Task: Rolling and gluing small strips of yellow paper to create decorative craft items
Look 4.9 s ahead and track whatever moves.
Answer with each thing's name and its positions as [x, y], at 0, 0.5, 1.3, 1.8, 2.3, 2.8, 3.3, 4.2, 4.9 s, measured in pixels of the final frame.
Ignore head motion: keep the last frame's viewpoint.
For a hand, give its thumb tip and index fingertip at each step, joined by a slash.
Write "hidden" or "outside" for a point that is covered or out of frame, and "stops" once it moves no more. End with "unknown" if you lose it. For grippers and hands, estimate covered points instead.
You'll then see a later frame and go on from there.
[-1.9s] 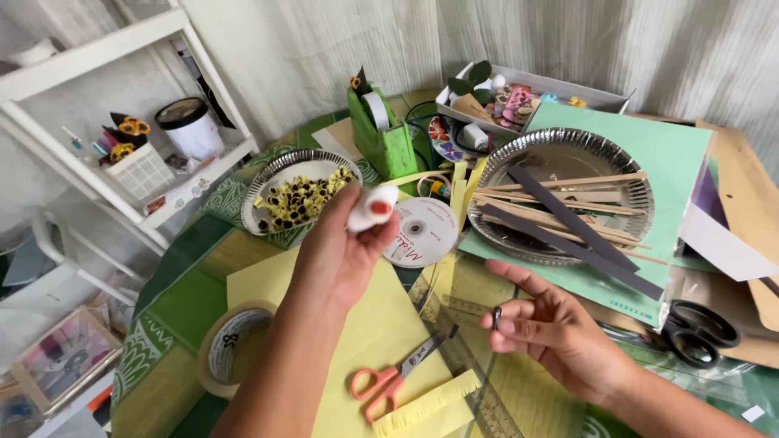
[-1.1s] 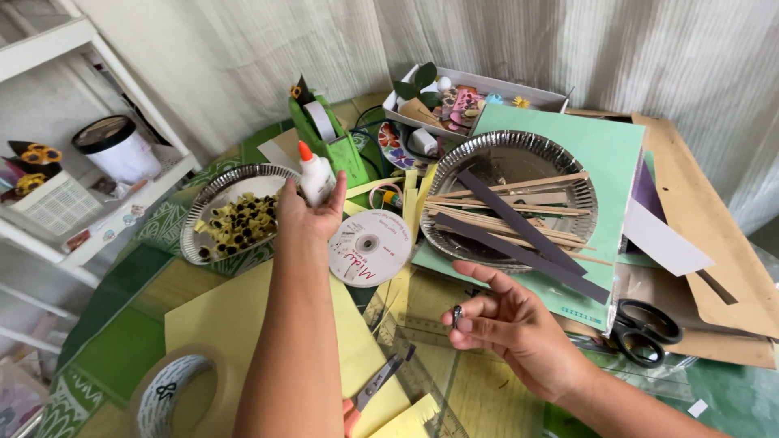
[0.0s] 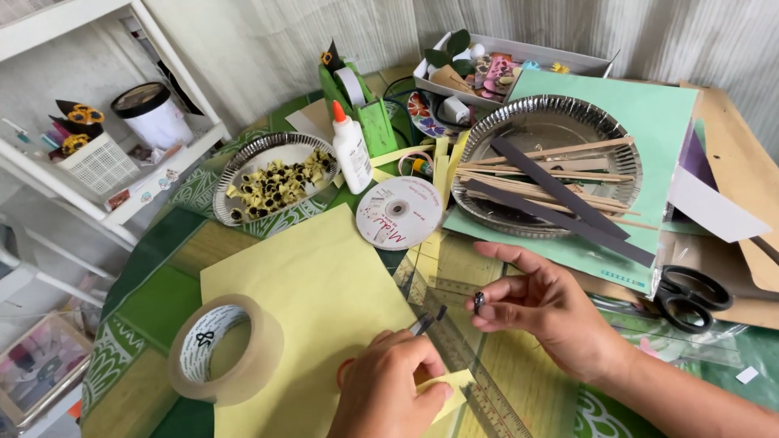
fringed yellow paper strip: [448, 382] [475, 375] [449, 379] [462, 375] [470, 374] [474, 377] [476, 374] [476, 369] [474, 365]
small black paper roll: [478, 302] [465, 344] [464, 348] [462, 353] [459, 355] [462, 359] [463, 359] [462, 355] [458, 353]
left hand: [445, 390]/[430, 380] [463, 380]/[449, 401] [456, 363]/[451, 372] [452, 359]/[445, 368] [449, 359]/[446, 370] [457, 361]/[459, 352] [454, 364]/[458, 356] [452, 357]/[457, 351] [448, 354]/[451, 350]
right hand: [485, 314]/[477, 251] [472, 358]/[461, 284] [469, 367]/[459, 292] [468, 371]/[457, 299] [467, 376]/[459, 301] [467, 378]/[464, 294] [478, 368]/[470, 284] [478, 356]/[467, 271] [481, 352]/[464, 358]

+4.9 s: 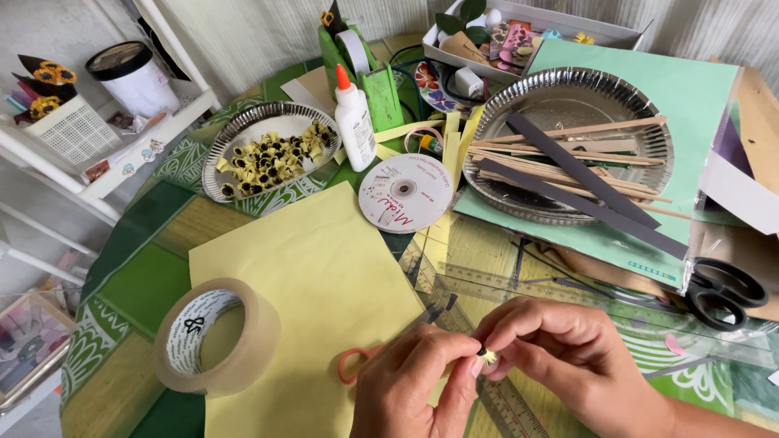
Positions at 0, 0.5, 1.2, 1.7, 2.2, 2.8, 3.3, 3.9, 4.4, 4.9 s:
fringed yellow paper strip: [487, 358] [481, 356] [489, 364] [497, 370] [483, 362] [467, 361] [462, 356] [486, 353] [477, 353] [441, 357]
small black paper roll: [482, 350] [479, 350] [488, 355] [499, 365] [493, 359] [492, 362] [487, 357] [487, 345] [482, 347] [480, 346]
left hand: [471, 352]/[475, 348] [470, 351]/[472, 348] [487, 354]/[476, 357] [499, 363]/[474, 354] [492, 357]/[467, 351] [499, 364]/[466, 345] [498, 360]/[458, 349] [479, 347]/[471, 349] [476, 346]/[467, 347] [470, 347]/[454, 351]
right hand: [509, 350]/[488, 356] [492, 361]/[476, 358] [500, 371]/[490, 356] [508, 381]/[499, 365] [499, 363]/[490, 359] [497, 364]/[484, 365] [496, 358]/[484, 358] [495, 344]/[483, 352] [492, 346]/[475, 352] [487, 361]/[466, 349]

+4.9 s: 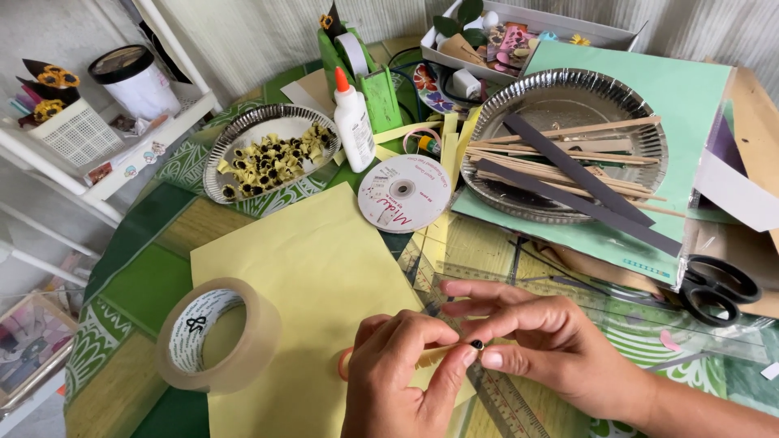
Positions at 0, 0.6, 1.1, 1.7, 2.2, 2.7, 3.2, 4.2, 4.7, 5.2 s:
fringed yellow paper strip: [438, 355] [473, 350] [440, 358] [449, 349] [458, 345] [468, 342] [462, 367] [480, 352] [437, 364] [443, 361]
small black paper roll: [477, 344] [478, 340] [477, 344] [477, 340] [472, 339] [468, 339] [482, 361] [478, 341] [472, 339] [477, 347]
left hand: [467, 345]/[452, 349] [463, 341]/[459, 347] [468, 345]/[454, 345] [464, 338]/[459, 342] [467, 340]/[480, 326] [461, 340]/[465, 333] [493, 363]/[472, 360] [460, 344]/[464, 347] [455, 342]/[459, 346] [466, 347]/[461, 357]
right hand: [484, 359]/[463, 347] [484, 348]/[460, 345] [485, 355]/[448, 345] [486, 345]/[451, 345] [491, 352]/[439, 337] [480, 352]/[457, 330] [488, 357]/[478, 377] [490, 339]/[475, 352] [488, 353]/[471, 338] [489, 353]/[468, 345]

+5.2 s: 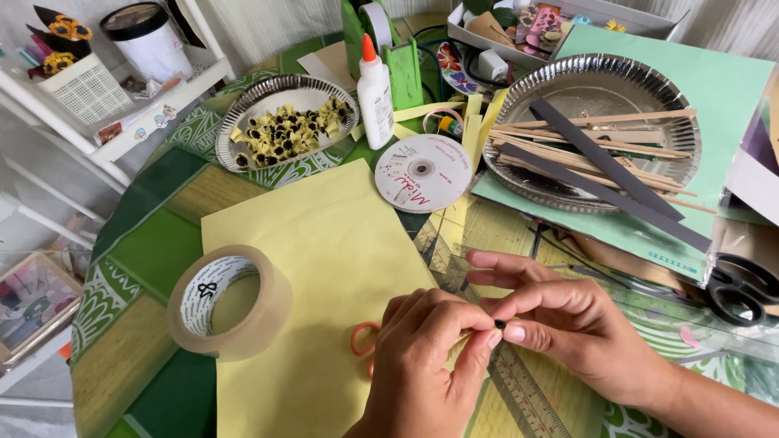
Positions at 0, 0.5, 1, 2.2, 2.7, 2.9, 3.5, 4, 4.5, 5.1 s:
left hand: [492, 324]/[485, 333] [494, 326]/[472, 327] [488, 316]/[502, 302] [513, 347]/[499, 326] [494, 338]/[477, 338] [488, 338]/[472, 337] [489, 332]/[488, 328] [486, 327]/[481, 333] [496, 344]/[509, 348] [498, 343]/[506, 335]
right hand: [510, 333]/[489, 323] [503, 358]/[477, 317] [511, 367]/[463, 322] [518, 339]/[504, 323] [492, 367]/[503, 305] [490, 353]/[498, 318] [495, 345]/[492, 318] [495, 346]/[488, 319] [509, 369]/[498, 332] [499, 356]/[500, 332]

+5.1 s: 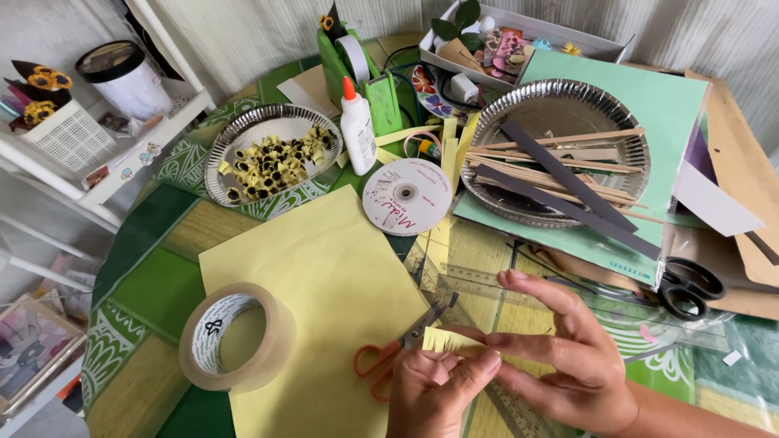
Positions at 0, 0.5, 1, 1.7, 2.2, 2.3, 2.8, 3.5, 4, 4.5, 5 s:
fringed yellow paper strip: [455, 343] [458, 350] [467, 351] [466, 348] [468, 353] [469, 353] [469, 353] [461, 348] [475, 354] [500, 367] [476, 351]
left hand: [491, 355]/[498, 345] [484, 349]/[483, 350] [494, 356]/[501, 349] [497, 357]/[491, 347] [486, 351]/[487, 345] [487, 352]/[487, 346] [489, 354]/[494, 343] [480, 342]/[478, 343] [482, 348]/[481, 348] [496, 361]/[500, 352] [490, 352]/[488, 340]
right hand: [493, 366]/[492, 345] [494, 364]/[489, 340] [502, 383]/[498, 351] [496, 371]/[493, 348] [494, 371]/[489, 346] [497, 372]/[491, 345] [491, 387]/[487, 337] [491, 360]/[485, 340] [491, 365]/[487, 346] [503, 390]/[495, 359] [491, 372]/[486, 345]

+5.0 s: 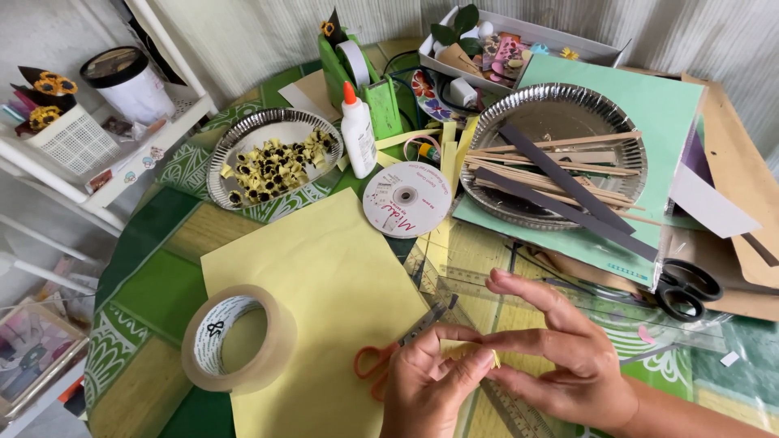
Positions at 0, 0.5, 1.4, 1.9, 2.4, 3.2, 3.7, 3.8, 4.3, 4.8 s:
white glue bottle with orange cap: [358, 134] [358, 134] [358, 134] [358, 134] [358, 134] [358, 134] [357, 127] [358, 125] [423, 138] [511, 181]
fringed yellow paper strip: [475, 352] [477, 353] [464, 346] [476, 334] [487, 324] [496, 291] [510, 262] [512, 261] [514, 264] [519, 281]
left hand: [488, 353]/[487, 341] [481, 346]/[478, 347] [472, 335]/[467, 331] [482, 345]/[482, 341] [483, 347]/[488, 329] [402, 230]/[394, 208] [322, 124]/[365, 134] [322, 126]/[369, 132] [429, 136]/[344, 96] [533, 217]/[499, 175]
right hand: [489, 372]/[484, 345] [487, 365]/[485, 345] [499, 337]/[482, 339] [494, 343]/[470, 332] [495, 329]/[479, 317] [504, 285]/[495, 279] [521, 255]/[516, 256] [523, 254]/[520, 255] [527, 255]/[523, 256] [532, 262]/[522, 255]

